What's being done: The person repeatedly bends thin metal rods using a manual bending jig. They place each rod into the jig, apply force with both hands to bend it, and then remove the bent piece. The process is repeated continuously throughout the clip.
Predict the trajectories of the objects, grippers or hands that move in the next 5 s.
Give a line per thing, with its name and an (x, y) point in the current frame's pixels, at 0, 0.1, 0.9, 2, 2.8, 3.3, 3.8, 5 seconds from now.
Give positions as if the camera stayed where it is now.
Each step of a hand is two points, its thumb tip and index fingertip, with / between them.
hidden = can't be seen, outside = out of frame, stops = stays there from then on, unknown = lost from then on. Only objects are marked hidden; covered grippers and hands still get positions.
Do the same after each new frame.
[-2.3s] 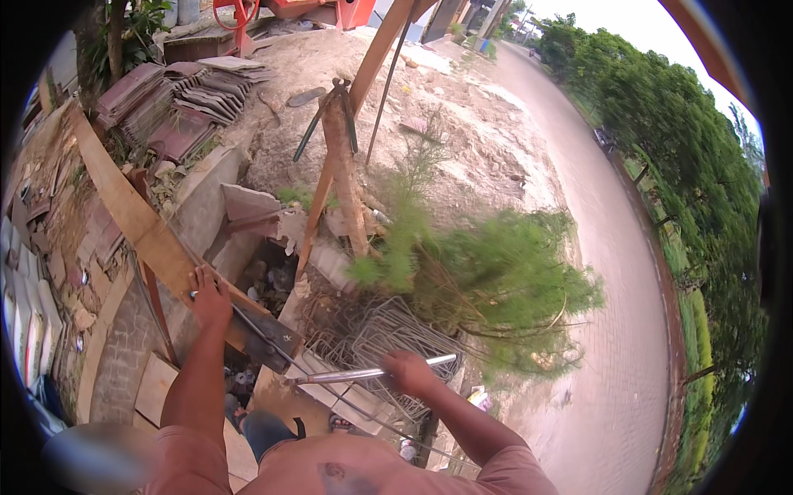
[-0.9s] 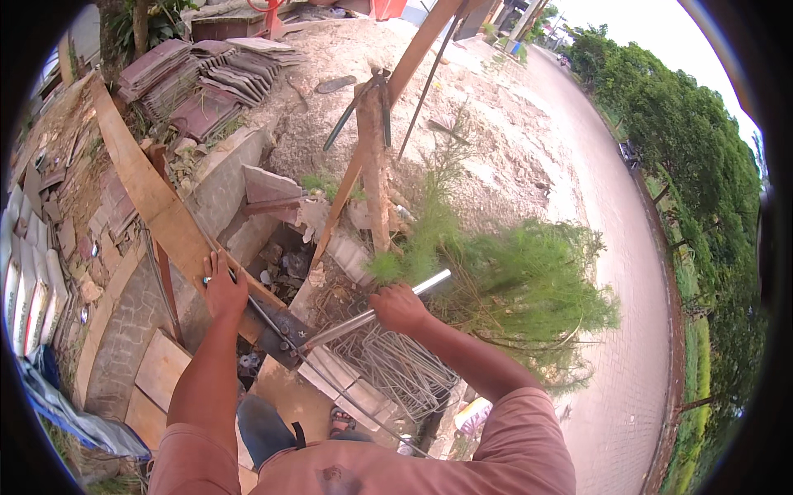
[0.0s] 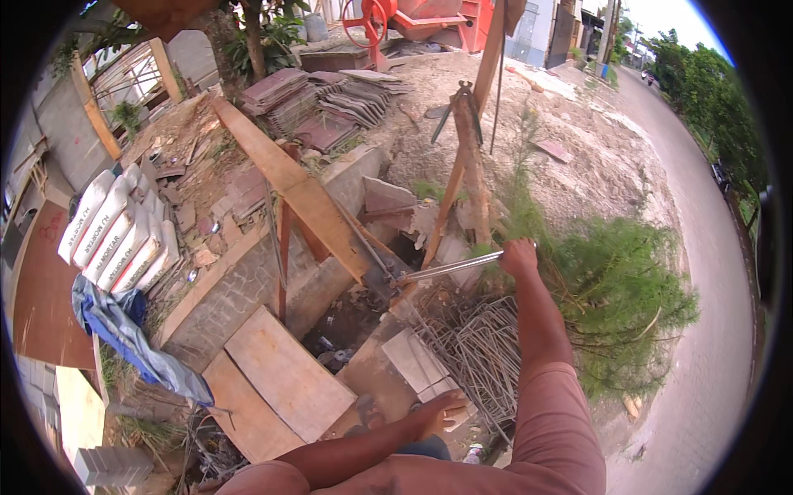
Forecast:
steel rebar bending lever: (456, 265) (461, 263) (467, 271) (449, 323) (435, 347) (457, 325) (521, 225) (472, 297)
thin steel rebar rod: (399, 295) (410, 300) (395, 341) (369, 315) (380, 302) (384, 282) (324, 211) (382, 252)
left hand: (452, 392)/(461, 391) (473, 403)/(484, 403) (398, 484)/(400, 492) (270, 442)/(267, 454) (251, 386)/(249, 387) (293, 361)/(284, 363) (233, 387)/(230, 399) (275, 307)/(265, 316)
right hand: (503, 258)/(507, 256) (506, 256)/(511, 253) (524, 291)/(530, 289) (475, 364)/(498, 367) (447, 399)/(462, 413) (468, 388)/(483, 393) (510, 316)/(514, 308) (462, 348)/(471, 356)

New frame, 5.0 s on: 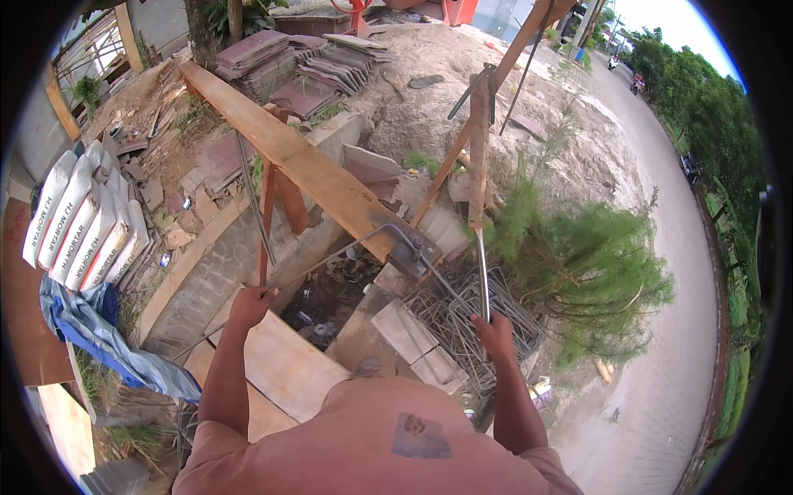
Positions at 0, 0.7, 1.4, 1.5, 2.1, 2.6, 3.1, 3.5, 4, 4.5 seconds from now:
steel rebar bending lever: (482, 270) (474, 273) (493, 297) (492, 292) (490, 285) (487, 263) (480, 250) (470, 238) (495, 264) (448, 319)
thin steel rebar rod: (390, 225) (390, 224) (390, 230) (390, 230) (391, 232) (389, 234) (383, 225) (372, 216) (396, 214) (399, 217)
left hand: (277, 291)/(264, 301) (271, 280)/(260, 288) (267, 285)/(252, 296) (267, 286)/(252, 297) (266, 289)/(251, 300) (264, 289)/(249, 300) (258, 282)/(247, 277) (257, 296)/(234, 274) (259, 288)/(245, 263) (258, 269)/(254, 272)
right hand: (475, 319)/(482, 326) (471, 318)/(477, 326) (541, 310)/(542, 303) (540, 303)/(541, 298) (542, 282)/(544, 279) (523, 245)/(523, 244) (517, 242)/(517, 241) (509, 235)/(510, 234) (530, 285)/(534, 282) (463, 366)/(473, 370)

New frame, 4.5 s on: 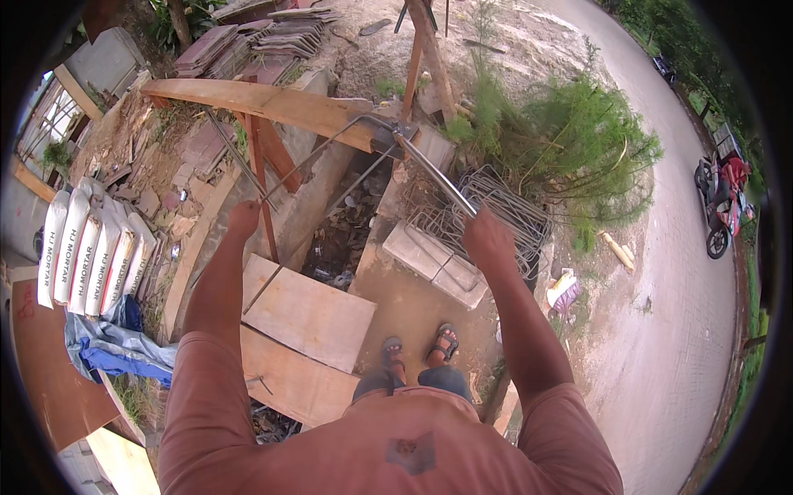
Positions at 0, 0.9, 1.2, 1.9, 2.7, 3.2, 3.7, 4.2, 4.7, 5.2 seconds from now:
steel rebar bending lever: (440, 178) (445, 182) (444, 182) (448, 195) (416, 75) (494, 104) (480, 150) (489, 142) (476, 141) (454, 140)
thin steel rebar rod: (374, 120) (377, 121) (381, 123) (378, 121) (336, 35) (291, 18) (312, 111) (304, 72) (294, 107) (288, 108)
left hand: (259, 200)/(257, 208) (267, 206)/(265, 219) (268, 204)/(265, 217) (262, 214)/(259, 232) (371, 82)/(389, 93) (302, 92)/(319, 91) (316, 163)/(330, 165) (310, 132)/(323, 135) (301, 151)/(312, 153) (301, 138)/(308, 139)
right hand: (468, 219)/(481, 226) (474, 228)/(492, 235) (473, 229)/(489, 237) (475, 243)/(489, 245) (423, 161)/(422, 157) (500, 165)/(503, 166) (487, 203)/(492, 203) (483, 195)/(491, 198) (480, 190)/(489, 190) (462, 180)/(472, 183)

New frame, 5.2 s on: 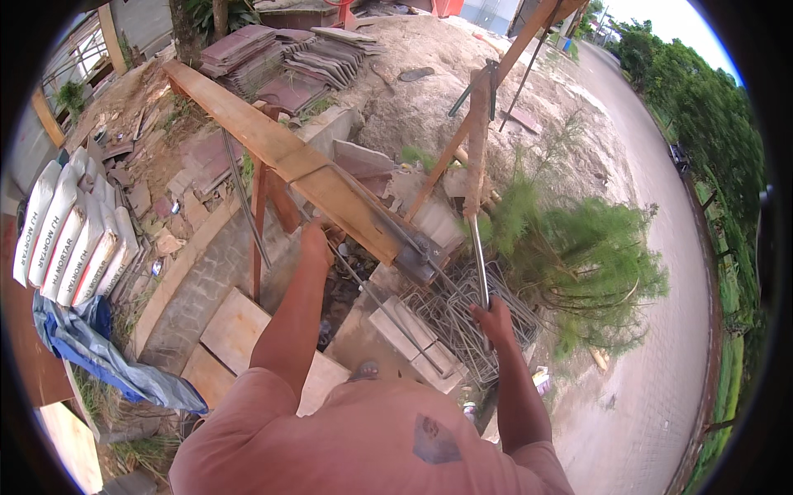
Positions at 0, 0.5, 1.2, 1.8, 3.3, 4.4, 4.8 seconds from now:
steel rebar bending lever: (478, 260) (453, 239) (505, 273) (502, 289) (459, 337) (458, 350) (473, 339)
thin steel rebar rod: (310, 173) (288, 156) (309, 149) stops
left hand: (317, 215)/(324, 216) (311, 197)/(291, 179) (314, 168)/(296, 151) (304, 171)/(289, 152) (306, 155)/(291, 138) (313, 167)/(297, 149) unknown
right hand: (474, 306)/(483, 309) (446, 277)/(454, 278) (494, 332)/(506, 334) (540, 275)/(541, 273) (481, 399)/(485, 404) (485, 392)/(495, 401) (519, 376)/(522, 378)

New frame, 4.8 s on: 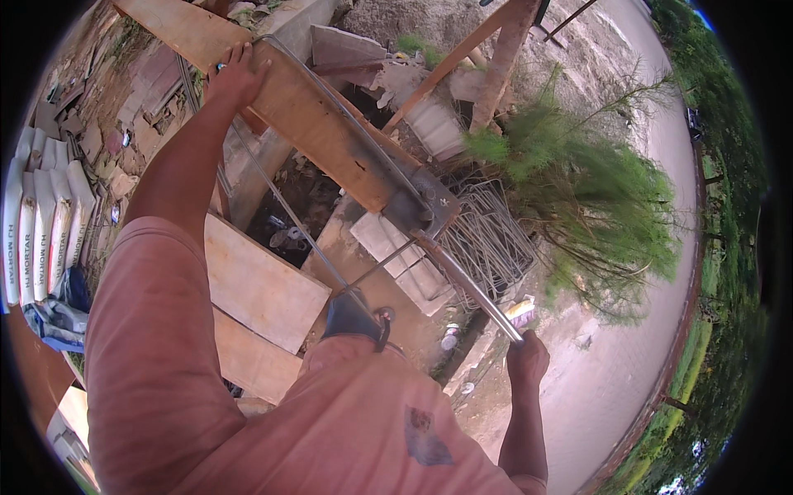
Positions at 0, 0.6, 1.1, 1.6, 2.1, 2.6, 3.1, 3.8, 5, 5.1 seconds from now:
steel rebar bending lever: (471, 287) (469, 292) (340, 265) (338, 259) (581, 154) (540, 156) (481, 164) (485, 170) (514, 221) (513, 214)
thin steel rebar rod: (264, 40) (266, 38) (262, 41) (244, 43) outside outside (253, 41) (263, 41) stops
right hand: (517, 341)/(519, 344) (499, 330)/(505, 340) (373, 329)/(380, 326) (403, 315)/(411, 311) (501, 238)/(496, 249) (479, 235)/(474, 251) (455, 239)/(454, 257) (454, 245)/(454, 262) (559, 207)/(563, 204) (556, 198)/(556, 193)

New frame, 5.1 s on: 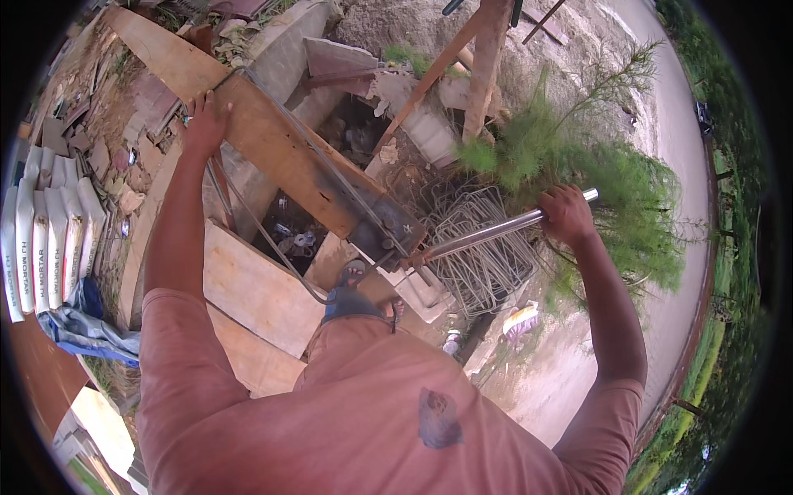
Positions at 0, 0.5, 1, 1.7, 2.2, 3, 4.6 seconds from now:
steel rebar bending lever: (496, 230) (491, 228) (484, 234) (390, 312) (453, 295) (504, 295) (433, 197)
thin steel rebar rod: (240, 69) (237, 70) (242, 66) (249, 58) (245, 71) (355, 174) (362, 189)
left hand: (230, 106)/(208, 91) (228, 102)/(209, 86) (225, 94)/(207, 78) (240, 76)/(224, 61) (263, 190)/(270, 156) (267, 192)/(255, 211) (292, 210)/(283, 227)
right hand: (542, 212)/(542, 207) (536, 202)/(541, 200) (547, 218)/(547, 217) (391, 381)/(396, 389) (441, 359)/(447, 371) (482, 351)/(484, 356) (498, 225)/(514, 213)

